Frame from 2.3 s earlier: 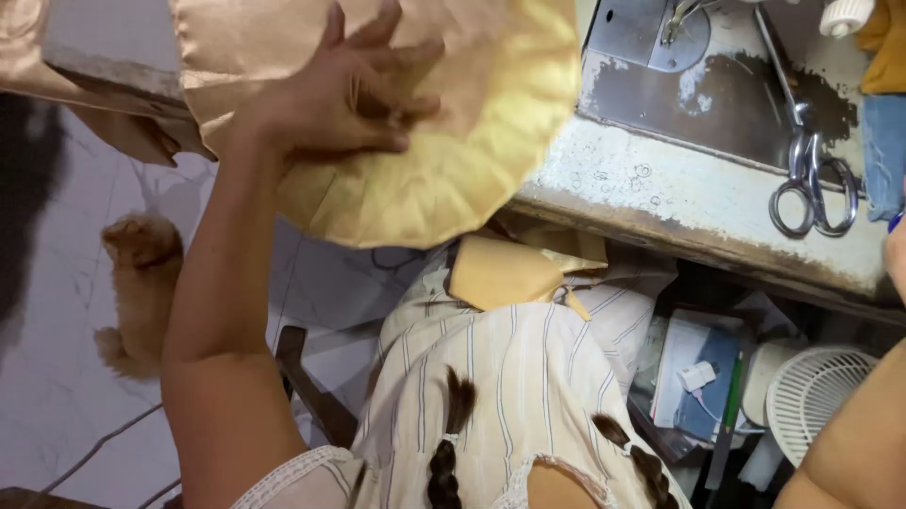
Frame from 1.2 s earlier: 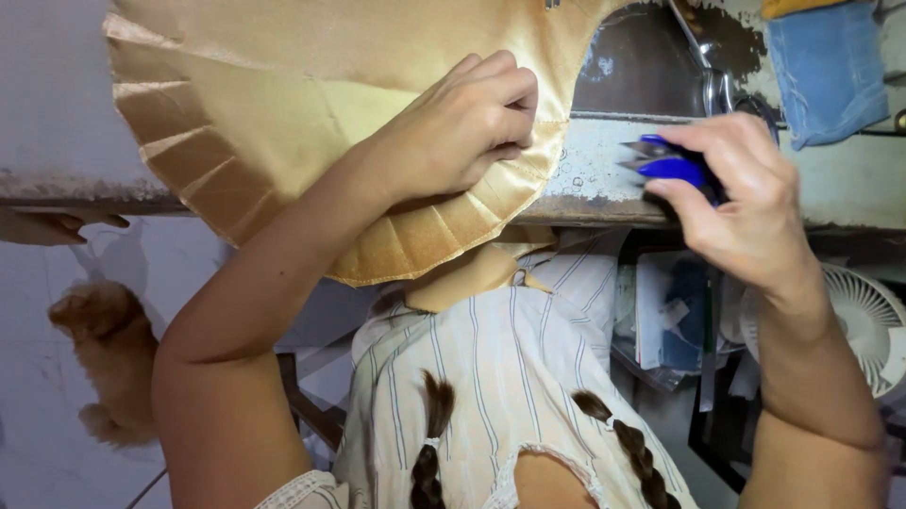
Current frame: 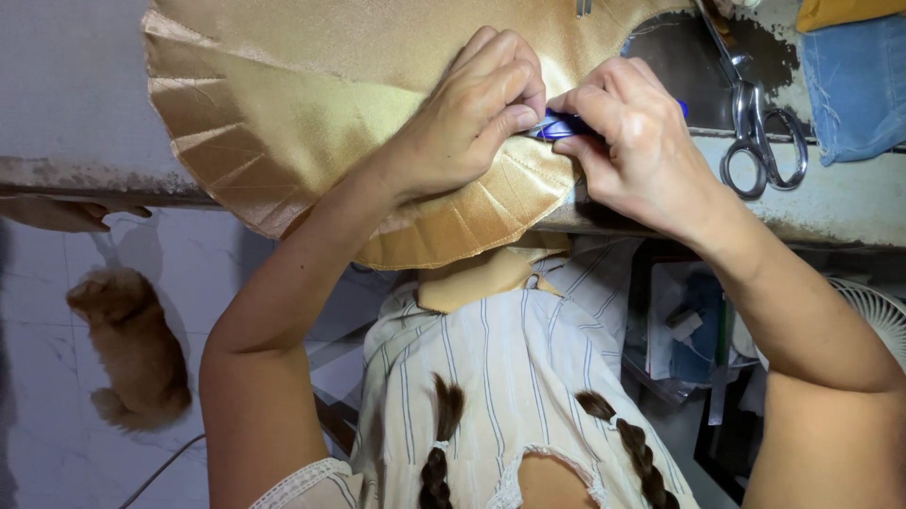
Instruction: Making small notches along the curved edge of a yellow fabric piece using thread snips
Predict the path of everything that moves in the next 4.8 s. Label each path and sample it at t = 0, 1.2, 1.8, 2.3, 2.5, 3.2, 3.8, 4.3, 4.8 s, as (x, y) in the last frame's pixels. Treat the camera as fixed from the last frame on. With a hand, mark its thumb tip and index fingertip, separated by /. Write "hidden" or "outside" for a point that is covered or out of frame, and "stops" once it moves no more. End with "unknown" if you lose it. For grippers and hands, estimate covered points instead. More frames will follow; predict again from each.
gold satin fabric piece with pleated curved edge: (368, 106) (375, 123) (378, 121) (382, 128) (382, 128) (396, 138) (386, 142) (391, 136) (391, 151)
blue thread snips: (573, 126) (581, 206) (567, 161) (600, 158) (633, 181) (546, 201) (532, 216) (533, 203) (558, 220)
left hand: (536, 114)/(532, 114) (507, 160)/(510, 177) (515, 148)/(506, 159) (576, 260)/(564, 267) (586, 310)/(562, 315) (481, 218)/(481, 214) (473, 237)/(474, 232) (481, 218)/(472, 226) (474, 246)/(473, 248)
right hand: (558, 134)/(561, 107) (576, 209)/(564, 189) (550, 169)/(551, 137) (595, 165)/(596, 140) (611, 190)/(623, 155) (535, 211)/(540, 175) (518, 227)/(529, 193) (519, 210)/(527, 184) (537, 228)/(548, 201)

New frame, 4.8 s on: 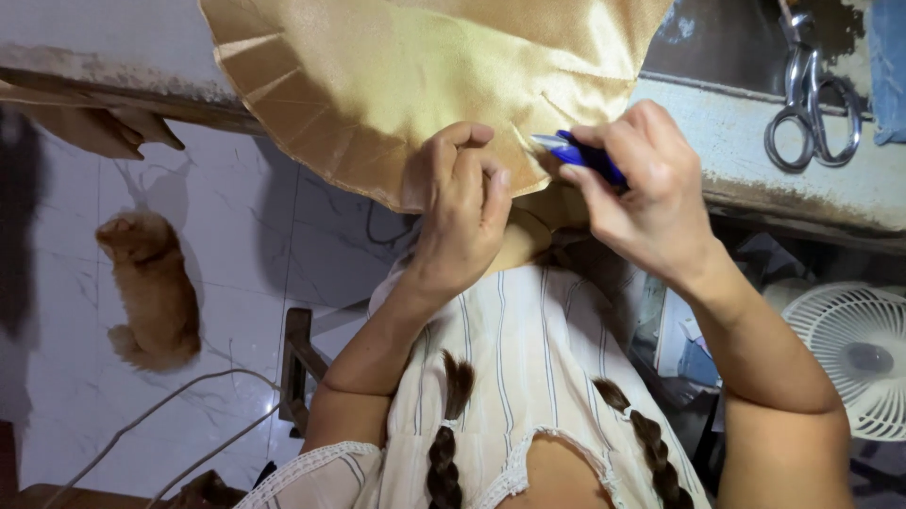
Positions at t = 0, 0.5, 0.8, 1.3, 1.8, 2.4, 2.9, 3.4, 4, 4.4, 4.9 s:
gold satin fabric piece with pleated curved edge: (425, 71) (431, 81) (434, 80) (429, 84) (430, 80) (429, 81) (431, 83) (432, 79) (428, 96) (429, 95) (425, 79)
blue thread snips: (586, 156) (539, 207) (605, 177) (531, 167) (522, 175) (500, 185) (498, 188) (510, 171) (501, 221) (473, 228) (634, 210)
left hand: (497, 175)/(496, 179) (495, 196)/(497, 199) (573, 298)/(563, 306) (447, 196)/(462, 166) (452, 185)/(456, 172) (455, 186)/(451, 176) (454, 184)/(451, 176) (462, 183)/(457, 192) (440, 199)/(436, 209) (448, 217)/(443, 226) (549, 298)/(522, 276)
right hand: (563, 163)/(579, 135) (540, 210)/(541, 186) (582, 183)/(600, 154) (518, 172)/(539, 141) (508, 175)/(530, 147) (494, 191)/(507, 167) (489, 193)/(505, 169) (499, 177)/(520, 157) (489, 224)/(502, 198) (473, 237)/(476, 214) (617, 206)/(646, 187)

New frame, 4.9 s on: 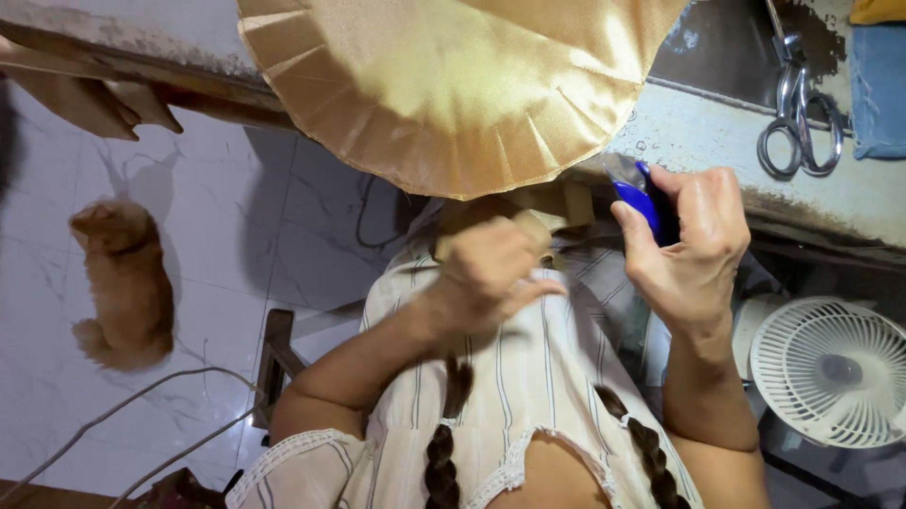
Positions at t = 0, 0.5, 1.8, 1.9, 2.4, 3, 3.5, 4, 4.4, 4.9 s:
gold satin fabric piece with pleated curved edge: (450, 68) (461, 63) (518, 68) (518, 68) (516, 74) (516, 76) (518, 75) (511, 72) (509, 74) (506, 84)
blue thread snips: (641, 202) (659, 205) (602, 167) (598, 162) (607, 171) (584, 219) (607, 178) (545, 170) (558, 162) (539, 192)
left hand: (557, 285)/(531, 264) (392, 126)/(432, 81) (557, 150)/(548, 155) (560, 149)/(549, 157) (547, 149)/(540, 163) (549, 178)/(541, 192) (577, 264)/(581, 262) (498, 163)/(498, 159) (494, 165)/(490, 176) (472, 169)/(466, 174)
right hand: (625, 198)/(654, 180) (638, 204)/(670, 180) (584, 172)/(612, 145) (580, 168)/(607, 141) (588, 180)/(606, 158) (576, 219)/(585, 198) (592, 179)/(617, 149) (538, 184)/(556, 152) (546, 168)/(567, 144) (527, 198)/(542, 175)

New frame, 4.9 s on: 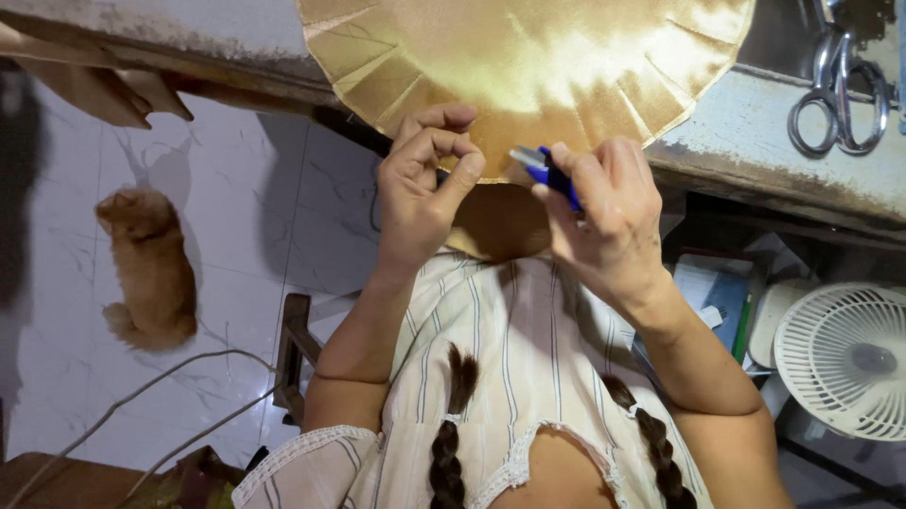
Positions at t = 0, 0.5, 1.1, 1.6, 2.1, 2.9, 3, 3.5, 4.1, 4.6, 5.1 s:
gold satin fabric piece with pleated curved edge: (517, 59) (520, 58) (522, 54) (521, 43) (504, 33) (475, 15) (472, 14) (477, 9) (472, 13) (468, 15) (466, 20)
blue thread snips: (552, 175) (489, 190) (498, 191) (691, 161) (718, 142) (757, 144) (758, 143) (770, 100) (802, 103) stops
left hand: (481, 152)/(475, 158) (481, 160)/(474, 162) (487, 166)/(479, 169) (605, 278)/(581, 251) unknown
right hand: (539, 182)/(555, 157) (494, 196)/(502, 174) (503, 198)/(508, 178) (669, 163)/(701, 132) (699, 151)/(733, 119) (727, 144)/(763, 113) (730, 144)/(765, 112) (746, 94)/(803, 60) (688, 98)/(688, 110) (683, 108)/(691, 90) (667, 113)/(671, 121)

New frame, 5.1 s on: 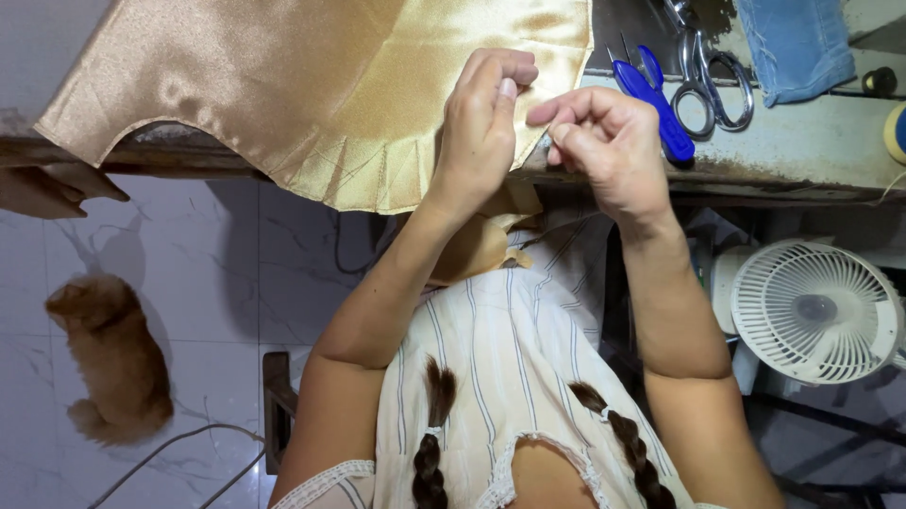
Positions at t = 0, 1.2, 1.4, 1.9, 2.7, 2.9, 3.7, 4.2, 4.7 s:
gold satin fabric piece with pleated curved edge: (354, 78) (344, 84) (345, 86) (346, 88) (344, 94) (344, 99) (348, 92) (348, 96) (344, 102)
blue thread snips: (654, 103) (628, 89) (622, 95) (500, 151) (513, 149) (510, 203) (474, 165) (476, 158) (498, 172)
left hand: (506, 84)/(529, 79) (452, 159)/(462, 153) (452, 159)/(463, 150) (463, 156)/(465, 157) (461, 157)/(458, 170) (462, 157)/(457, 169) (436, 169)/(433, 176) (432, 166)/(426, 180) (443, 192)/(438, 207)
right hand: (552, 129)/(556, 136) (595, 111)/(611, 56) (611, 100)/(631, 70) (501, 159)/(510, 127) (510, 161)/(516, 137) (504, 209)/(507, 178) (474, 175)/(483, 144) (475, 167)/(482, 140) (496, 179)/(502, 153)

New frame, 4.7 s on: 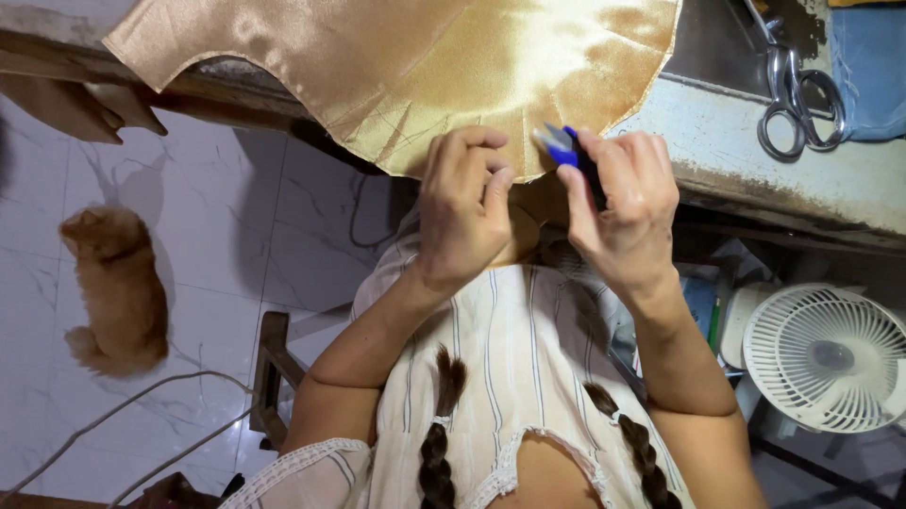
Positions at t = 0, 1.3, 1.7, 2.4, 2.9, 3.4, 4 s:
gold satin fabric piece with pleated curved edge: (422, 57) (439, 56) (436, 71) (427, 67) (437, 57) (449, 58) (458, 52)
blue thread snips: (569, 153) (527, 199) (527, 207) (633, 165) (591, 148) (649, 129) (589, 125)
left hand: (508, 164)/(500, 180) (505, 173)/(498, 188) (491, 163)/(485, 176) (585, 293)/(570, 277) (409, 84)/(409, 32) (519, 93)/(465, 39) (561, 134)/(548, 132)
right hand: (565, 159)/(576, 134) (527, 208)/(528, 181) (516, 212)/(524, 176) (629, 168)/(646, 144) (590, 157)/(599, 121) (642, 134)/(663, 99) (584, 134)/(602, 104)

